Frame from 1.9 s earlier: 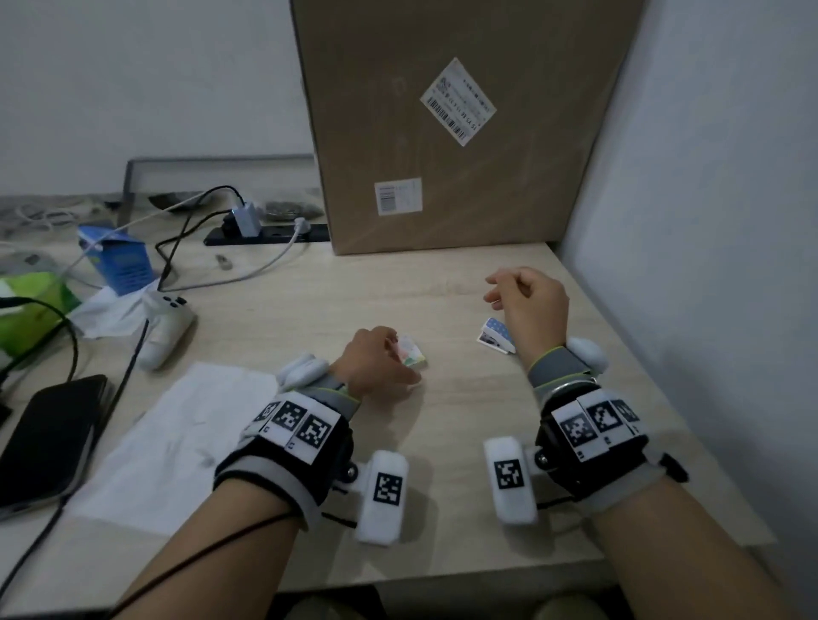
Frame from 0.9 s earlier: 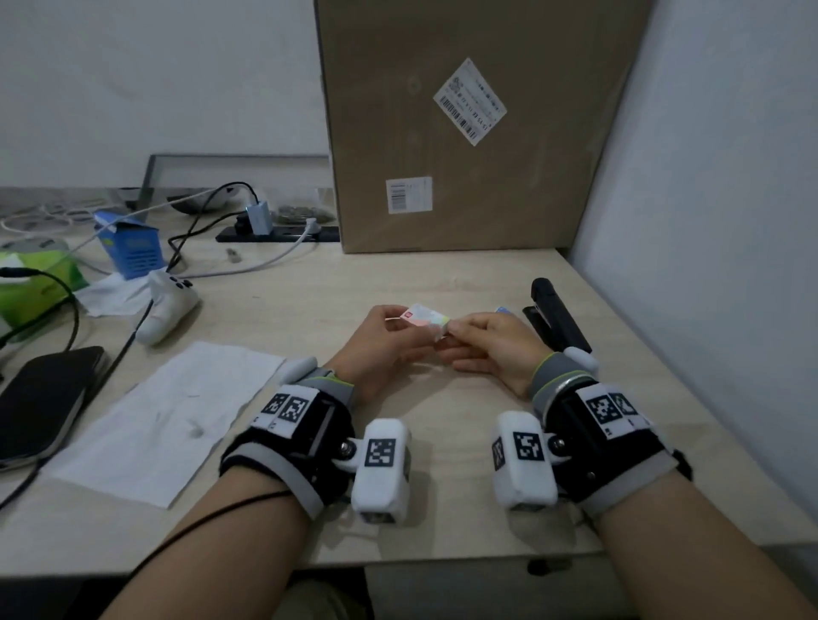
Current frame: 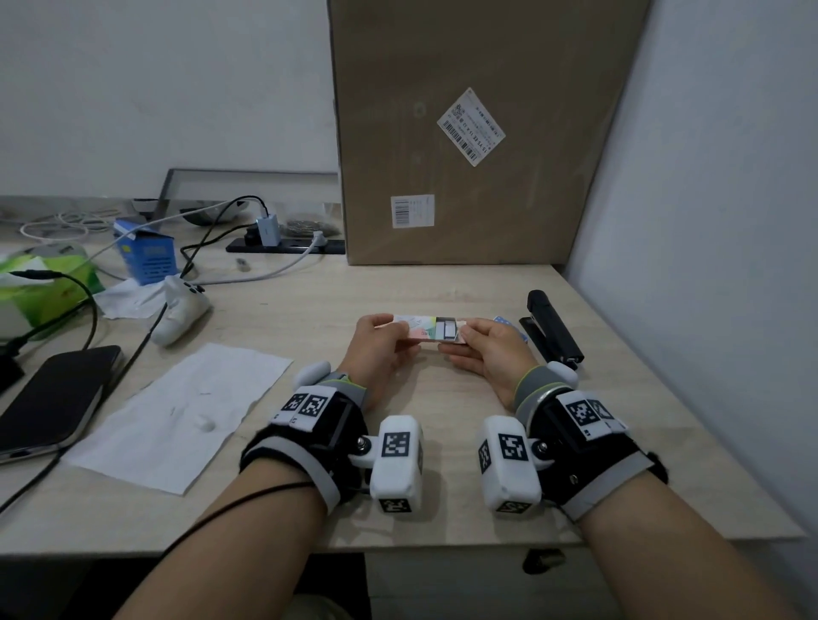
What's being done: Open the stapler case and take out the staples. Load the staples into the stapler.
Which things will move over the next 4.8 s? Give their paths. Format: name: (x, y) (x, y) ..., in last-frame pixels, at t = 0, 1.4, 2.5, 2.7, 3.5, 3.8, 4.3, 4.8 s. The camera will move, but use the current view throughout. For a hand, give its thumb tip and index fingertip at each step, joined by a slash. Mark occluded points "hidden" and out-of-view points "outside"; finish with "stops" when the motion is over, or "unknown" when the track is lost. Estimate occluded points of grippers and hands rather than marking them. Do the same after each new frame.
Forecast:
small pastel staple box: (424, 329) (409, 328) (400, 325) (401, 325) (412, 325) (416, 329) (423, 330) (442, 333)
silver staple strip: hidden (434, 340) hidden hidden (456, 359) stops
left hand: (406, 324)/(395, 319) (432, 333)/(407, 313) (414, 323)/(389, 309) (413, 324)/(392, 308) (427, 326)/(407, 307) (435, 334)/(416, 310) (435, 336)/(426, 311) (417, 298)/(465, 325)
right hand: (462, 327)/(448, 326) (434, 344)/(437, 338) (452, 351)/(453, 340) (453, 350)/(453, 347) (450, 326)/(444, 316) (445, 333)/(446, 325) (446, 330)/(447, 323) (428, 352)/(436, 311)

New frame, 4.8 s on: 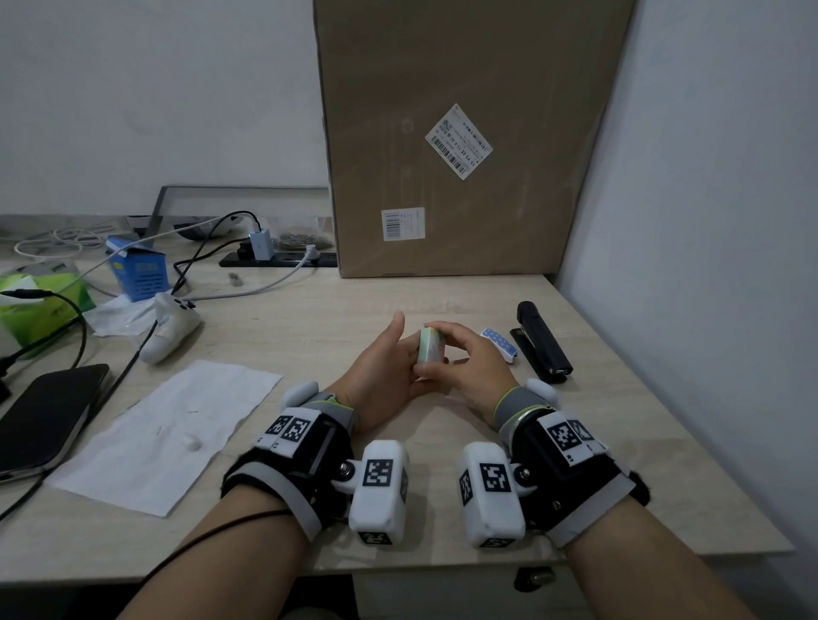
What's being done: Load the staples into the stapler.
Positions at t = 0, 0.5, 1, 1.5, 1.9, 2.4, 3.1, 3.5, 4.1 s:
small pastel staple box: (429, 348) (424, 348) (403, 361) (405, 362) hidden hidden hidden hidden (404, 365)
blue and white mini stapler: (498, 344) (498, 344) (491, 340) (488, 344) (432, 339) (426, 342) (429, 336) (425, 344) (419, 323)
left hand: (403, 313)/(453, 339) (416, 347)/(423, 329) (387, 346)/(401, 342) (402, 356)/(401, 344) (421, 354)/(425, 336) (426, 357)/(421, 351) (433, 346)/(429, 343) (436, 358)/(420, 360) (406, 332)/(392, 333)
right hand: (415, 367)/(424, 325) (408, 370)/(417, 326) (490, 345)/(491, 320) (499, 354)/(491, 331) (428, 344)/(426, 324) (423, 348)/(429, 339) (430, 337)/(431, 327) (419, 344)/(430, 349) (469, 328)/(464, 332)

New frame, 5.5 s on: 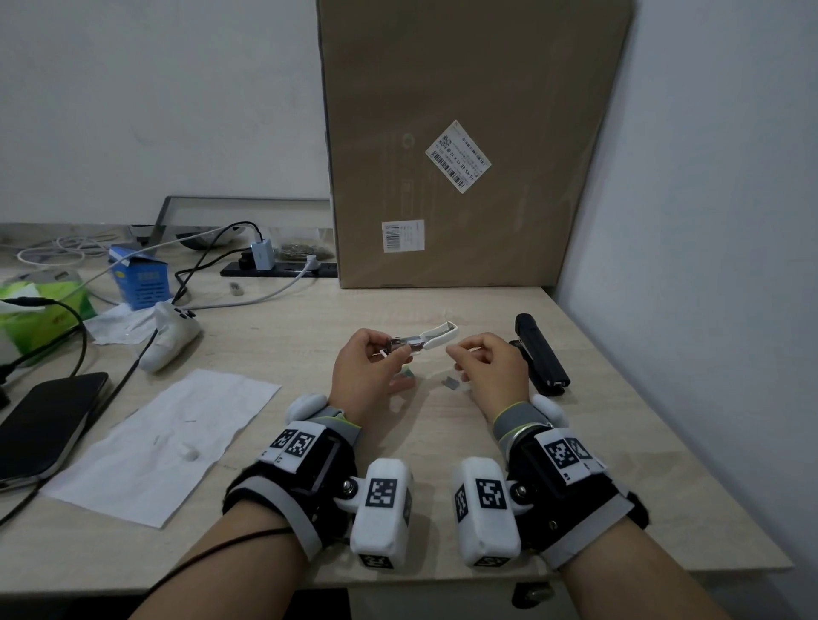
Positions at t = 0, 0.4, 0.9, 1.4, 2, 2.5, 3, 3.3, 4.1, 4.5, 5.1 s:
blue and white mini stapler: (419, 340) (420, 342) (422, 354) (425, 359) (429, 358) (422, 356) (420, 356) (419, 356) (427, 355) stops
silver staple strip: hidden (444, 340) (442, 342) (429, 356) (430, 354) (431, 353) (430, 351) (427, 355) (418, 353) (432, 354) hidden
left hand: (406, 348)/(395, 345) (417, 354)/(415, 343) (425, 361)/(427, 341) (434, 364)/(436, 350) (424, 368)/(431, 350) (430, 362)/(434, 347) (425, 352)/(430, 346) (428, 353)/(433, 345) (420, 355)/(431, 349) (430, 361)/(433, 347) (427, 363)/(429, 345)
right hand: (448, 347)/(454, 352) (450, 334)/(451, 324) (445, 347)/(441, 323) (432, 362)/(424, 348) (430, 359)/(429, 351) (432, 355)/(435, 351) (434, 353)/(432, 342) (433, 352)/(429, 346) (425, 354)/(419, 347) (434, 356)/(430, 347) (431, 361)/(429, 351)

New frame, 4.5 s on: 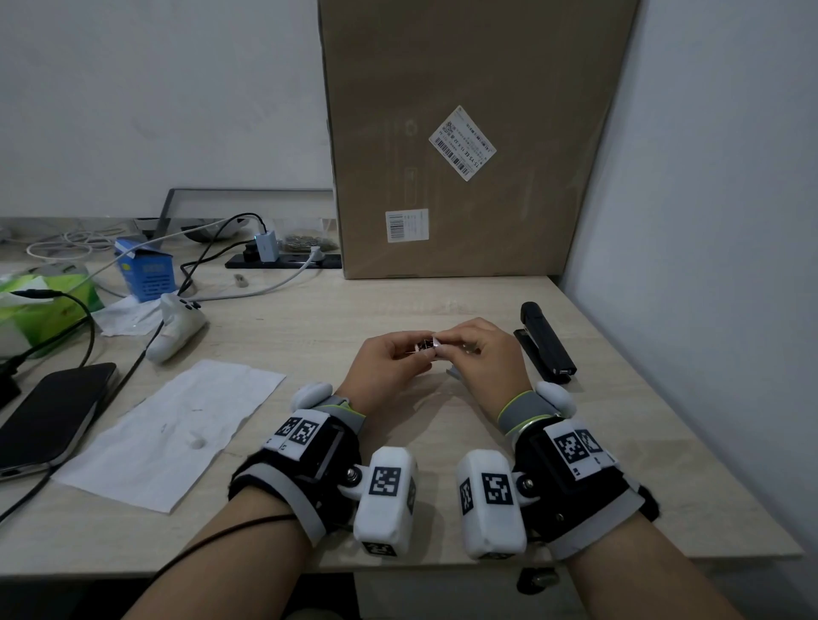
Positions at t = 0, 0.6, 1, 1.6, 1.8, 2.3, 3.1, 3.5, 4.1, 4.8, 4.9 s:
blue and white mini stapler: (435, 345) (435, 349) (443, 353) (448, 351) (448, 347) (445, 347) (450, 335) (445, 337) (428, 356) (420, 347) (424, 339)
left hand: (434, 349)/(437, 336) (431, 351)/(434, 334) (432, 354)/(438, 344) (428, 350)/(438, 343) (428, 350)/(435, 338) (434, 349)/(441, 331) (416, 337)/(425, 328) (415, 335)/(426, 332) (421, 340)/(438, 342) (417, 329)/(414, 315) (415, 321)/(415, 317)
right hand: (438, 344)/(434, 335) (435, 349)/(433, 340) (426, 352)/(427, 347) (425, 348)/(426, 343) (429, 347)/(439, 343) (433, 346)/(440, 348) (483, 311)/(492, 305) (466, 314)/(462, 302) (435, 334)/(429, 327) (437, 347)/(430, 329) (441, 343)/(437, 327)

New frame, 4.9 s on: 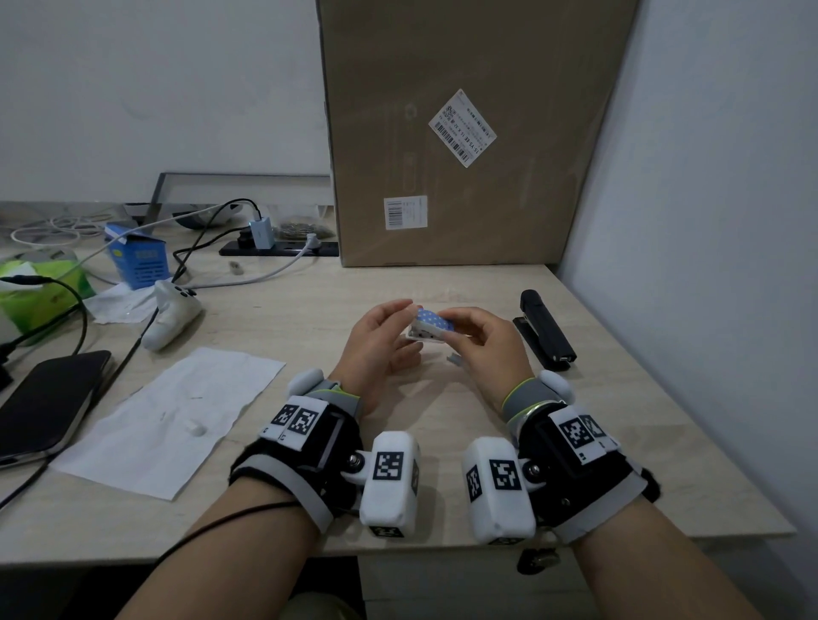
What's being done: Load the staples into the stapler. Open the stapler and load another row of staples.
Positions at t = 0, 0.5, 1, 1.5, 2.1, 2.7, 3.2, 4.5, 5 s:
blue and white mini stapler: (431, 325) (484, 335) (499, 341) stops
large black stapler: (544, 329) (544, 329) (538, 317) (531, 319) (435, 312) (448, 327) (488, 326) (459, 308) (461, 315)
silver staple strip: (454, 359) (454, 359) (454, 359) (454, 359) (454, 359) (454, 359) (454, 359) hidden (480, 315)
left hand: (417, 308)/(416, 304) (369, 327)/(381, 319) (385, 329)/(391, 322) (396, 321)/(403, 312) (417, 314)/(406, 286) (434, 341)/(411, 336) (439, 341)/(416, 333) (419, 320)/(422, 306) (423, 325)/(428, 312)
right hand: (443, 330)/(439, 315) (488, 337)/(492, 330) (523, 329)/(538, 307) (545, 342)/(547, 328) (447, 337)/(445, 302) (445, 328)/(454, 314) (533, 281)/(509, 302) (453, 354)/(452, 353) (491, 311)/(476, 304)

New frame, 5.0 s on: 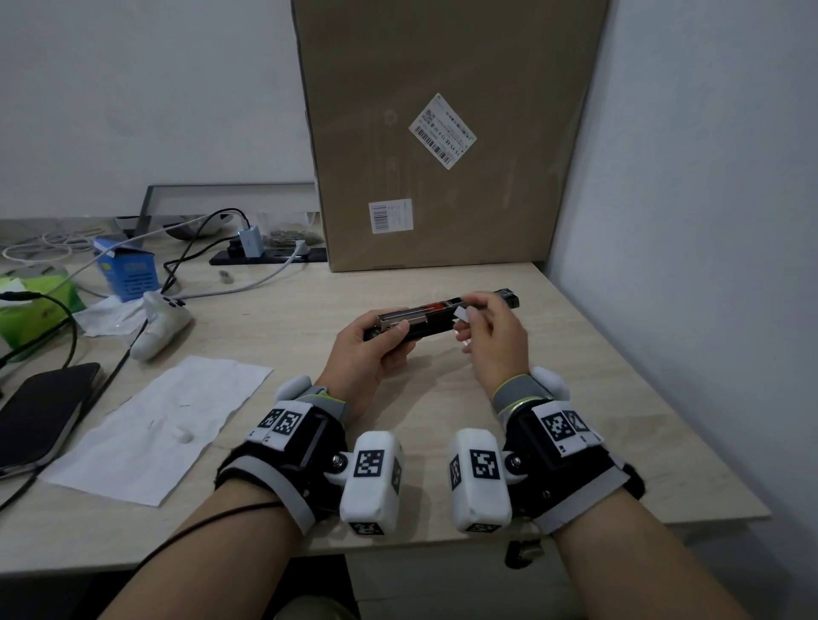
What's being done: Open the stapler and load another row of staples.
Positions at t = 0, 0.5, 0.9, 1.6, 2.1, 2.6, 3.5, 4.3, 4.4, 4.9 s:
large black stapler: (441, 314) (458, 344) (459, 351) (459, 347) (458, 351) (458, 352) (459, 356) (465, 352) stops
silver staple strip: (461, 313) (446, 315) (433, 324) (418, 343) (430, 330) (437, 326) (433, 327) (422, 343) stops
left hand: (405, 325)/(411, 313) (429, 349)/(437, 336) (427, 365)/(438, 345) (420, 365)/(432, 345) (420, 348)/(431, 341) (411, 346)/(426, 339) (414, 354)/(431, 338) (413, 346)/(424, 331) stops
right hand: (473, 309)/(458, 303) (440, 317)/(440, 303) (429, 330)/(426, 316) (413, 346)/(411, 335) (429, 334)/(425, 324) (433, 331)/(435, 324) (427, 325)/(430, 318) (415, 342)/(418, 334) (414, 342)/(417, 336) (413, 344)/(419, 317)

